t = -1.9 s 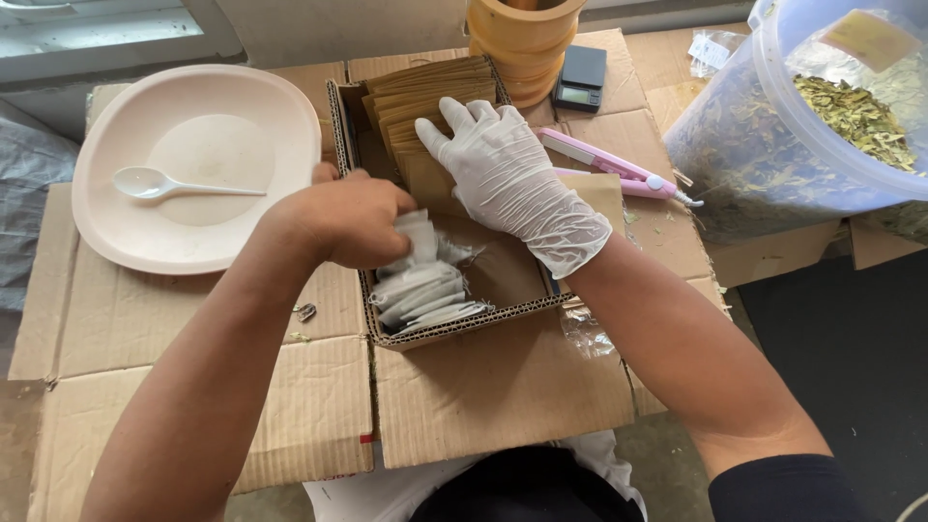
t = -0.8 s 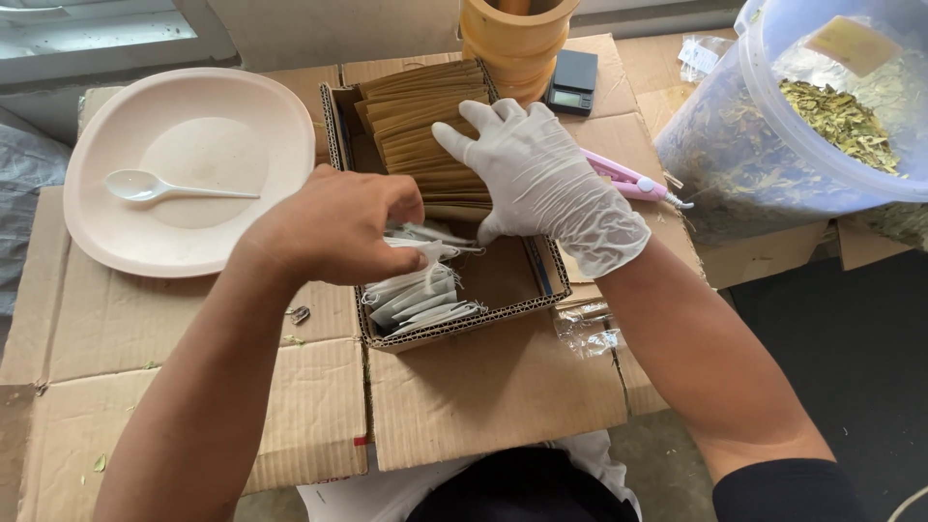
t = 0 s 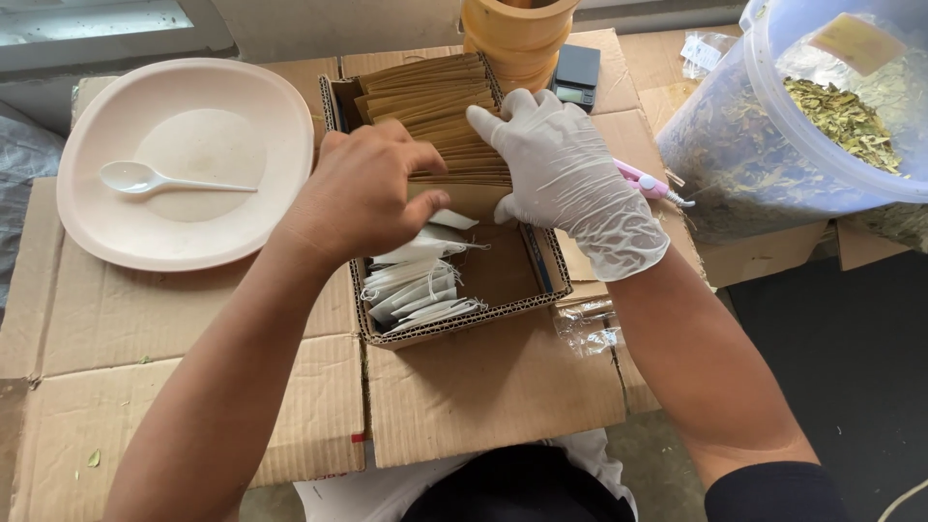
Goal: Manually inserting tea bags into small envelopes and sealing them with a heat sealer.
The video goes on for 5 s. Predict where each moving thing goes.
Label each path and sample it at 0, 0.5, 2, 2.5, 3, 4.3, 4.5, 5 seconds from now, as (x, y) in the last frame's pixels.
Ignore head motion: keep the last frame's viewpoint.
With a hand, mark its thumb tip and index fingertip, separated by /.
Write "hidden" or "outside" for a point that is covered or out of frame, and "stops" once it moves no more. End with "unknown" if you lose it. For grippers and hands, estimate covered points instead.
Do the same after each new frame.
left hand: (446, 200)/(437, 171) (412, 184)/(401, 166) (458, 191)/(409, 76) (450, 205)/(414, 79) (438, 211)/(430, 97) (411, 175)/(432, 139) (421, 185)/(428, 134) (428, 187)/(431, 142)
right hand: (499, 230)/(478, 117) (498, 199)/(479, 119) (497, 163)/(476, 108) (492, 218)/(481, 119) (495, 225)/(482, 128) (491, 181)/(496, 149) (488, 178)/(496, 147) (486, 199)/(483, 157)

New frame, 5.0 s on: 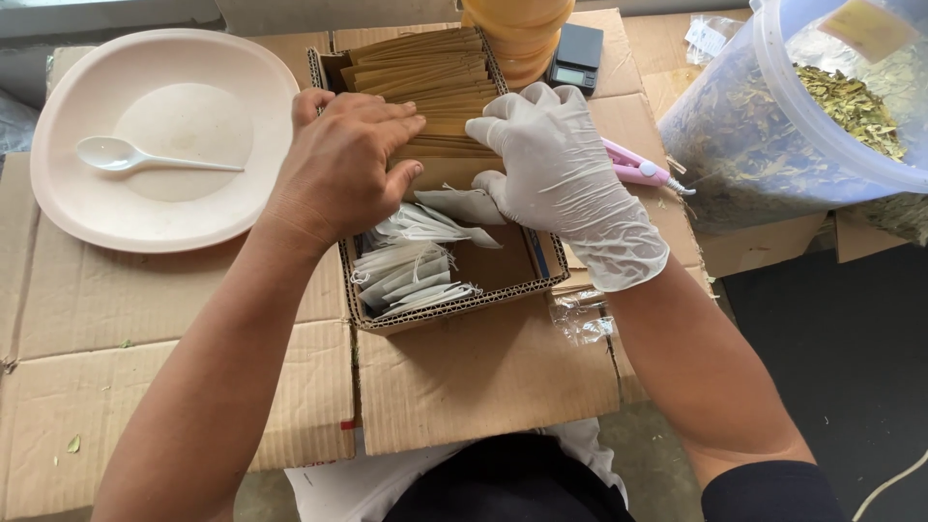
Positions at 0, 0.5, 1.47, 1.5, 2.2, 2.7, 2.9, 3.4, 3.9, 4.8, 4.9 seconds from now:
white tea bag: (464, 206) (448, 210) (432, 225) (428, 220) (383, 181) (471, 211) (477, 215) (472, 185) (497, 186) (467, 186) (465, 187)
bunch of white tea bags: (422, 226) (422, 226) (399, 229) (396, 229) (393, 220) (425, 225) (422, 220) (410, 214) (415, 217) stops
left hand: (418, 170)/(422, 122) (396, 189)/(395, 190) (389, 236)/(394, 222) (388, 242)/(393, 224) (383, 230)/(360, 203) (422, 226)/(416, 230) (408, 221)/(409, 225) (388, 211)/(391, 226) (459, 259)/(458, 256) (445, 238)/(434, 249) (443, 233)/(444, 242)
right hand: (479, 183)/(476, 139) (463, 213)/(450, 197) (453, 227)/(466, 233) (449, 223)/(462, 230) (399, 188)/(366, 120) (482, 202)/(465, 172) (487, 210)/(458, 202) (491, 181)/(453, 131) (503, 180)/(478, 124) (485, 179)/(456, 120) (484, 178)/(454, 114)

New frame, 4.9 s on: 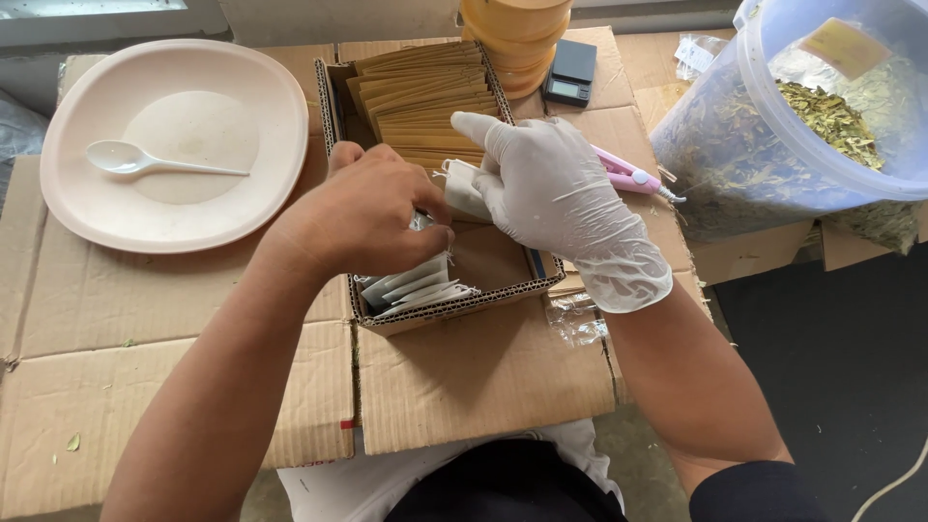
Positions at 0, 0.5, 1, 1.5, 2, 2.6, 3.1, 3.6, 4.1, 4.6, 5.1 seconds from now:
pink heat sealer: (621, 171) (621, 171) (621, 171) (621, 171) (621, 171) (621, 171) (636, 155) (618, 139) (650, 99) (529, 132) (476, 133)
white tea bag: (465, 190) (470, 183) (471, 211) stops
bunch of white tea bags: (419, 223) (420, 246) stops
left hand: (444, 233)/(444, 243) (464, 175)/(435, 141) (458, 207)/(443, 182) (447, 193)/(429, 181) (483, 185)/(474, 159) (575, 183)/(587, 129) (591, 187)/(585, 149) (588, 187)/(582, 158) (579, 144)/(592, 59) (460, 199)/(427, 160) (447, 201)/(425, 201)
right hand: (483, 182)/(456, 120) (476, 169)/(461, 106) (496, 189)/(465, 135) (507, 177)/(474, 137) (507, 180)/(486, 141) (606, 162)/(606, 122) (640, 179)/(623, 145) (624, 173)/(621, 131) (651, 154)/(662, 92) (559, 167)/(545, 127) (482, 178)/(484, 96)

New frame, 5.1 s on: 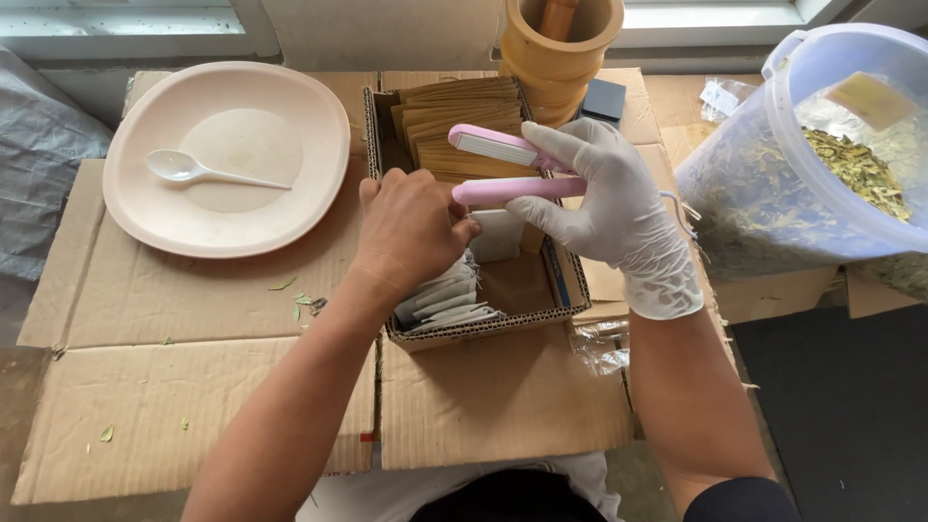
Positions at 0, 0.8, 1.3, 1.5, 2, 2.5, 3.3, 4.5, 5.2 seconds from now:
pink heat sealer: (519, 167) (544, 166) (525, 187) (522, 183) (519, 178) (519, 180) (508, 190) (509, 202) (498, 182)
white tea bag: (494, 235) (489, 224) (486, 227) (487, 220) (483, 213) (485, 218) (486, 217) (486, 218) (476, 199)
left hand: (479, 226)/(457, 224) (462, 216)/(456, 213) (463, 212)/(456, 213) (468, 218)/(456, 206) (464, 210)/(454, 208) (469, 207)/(454, 208) (468, 212)/(457, 201) (469, 206)/(462, 195) (461, 204)/(446, 190)
right hand: (516, 207)/(523, 132) (537, 203)/(550, 135) (529, 209)/(530, 170) (529, 204)/(532, 172) (530, 192)/(532, 167) (526, 194)/(529, 162) (523, 199)/(528, 168) (522, 203)/(528, 170) (508, 172)/(523, 181)

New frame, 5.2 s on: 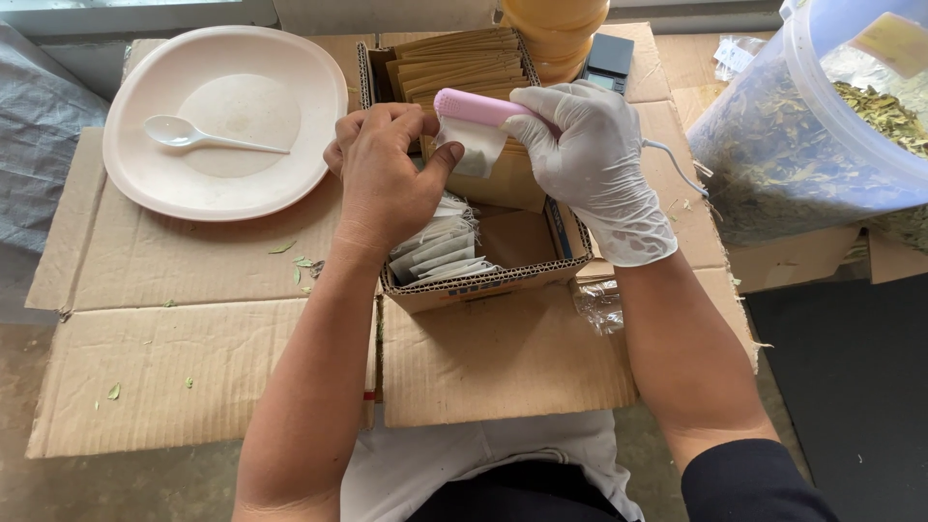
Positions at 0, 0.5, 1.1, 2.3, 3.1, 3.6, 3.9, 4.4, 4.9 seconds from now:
pink heat sealer: (490, 110) (484, 115) (487, 119) (479, 112) (478, 109) (475, 109) (485, 99) (474, 102) (469, 100)
left hand: (457, 152)/(442, 139) (449, 116)/(443, 140) (453, 105)/(447, 124) (471, 140)/(438, 117) (477, 137)/(444, 117) (478, 133)/(437, 126) (464, 126)/(442, 108) (457, 121)/(443, 104) (451, 117)/(437, 105)
right hand: (504, 114)/(521, 125) (501, 121)/(508, 110) (498, 119)/(507, 107) (500, 117)/(497, 94) (504, 109)/(502, 94) (500, 113)/(500, 94) (510, 103)/(511, 91) (497, 105)/(503, 100) (492, 103)/(499, 102)

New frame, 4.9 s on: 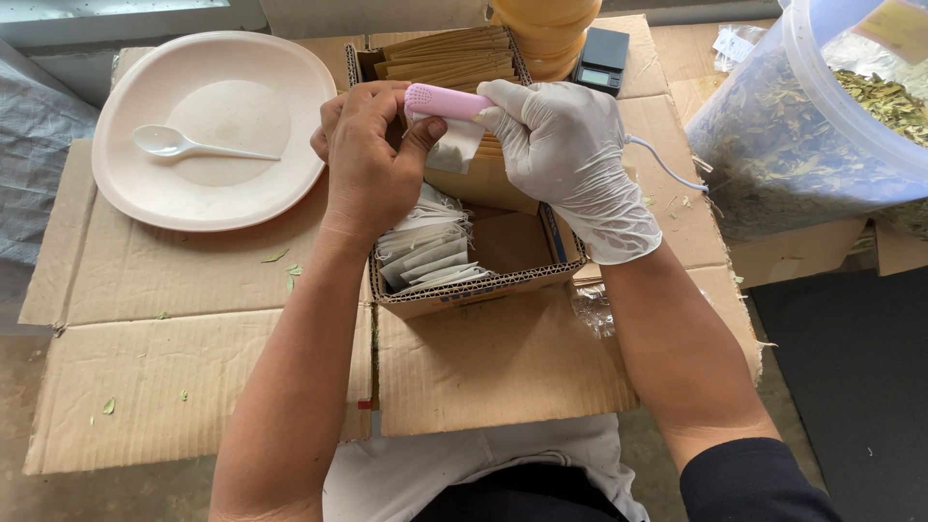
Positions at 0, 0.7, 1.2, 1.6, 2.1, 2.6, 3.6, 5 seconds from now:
pink heat sealer: (457, 103) (457, 106) (458, 107) (459, 108) (458, 107) (458, 109) (458, 108) (497, 134)
white tea bag: (454, 145) (455, 149) (456, 150) (456, 151) (456, 150) (456, 151) (456, 151) (485, 193)
left hand: (440, 120)/(425, 108) (442, 124)/(426, 121) (442, 123)/(422, 121) (443, 123)/(423, 120) (443, 124)/(422, 123) (442, 125)/(426, 113) (442, 126)/(427, 116) (475, 180)/(448, 115)
right hand: (480, 105)/(487, 104) (480, 108)/(485, 100) (482, 110)/(484, 95) (482, 110)/(484, 99) (482, 111)/(484, 96) (481, 111)/(485, 100) (483, 112)/(483, 96) (510, 143)/(509, 116)

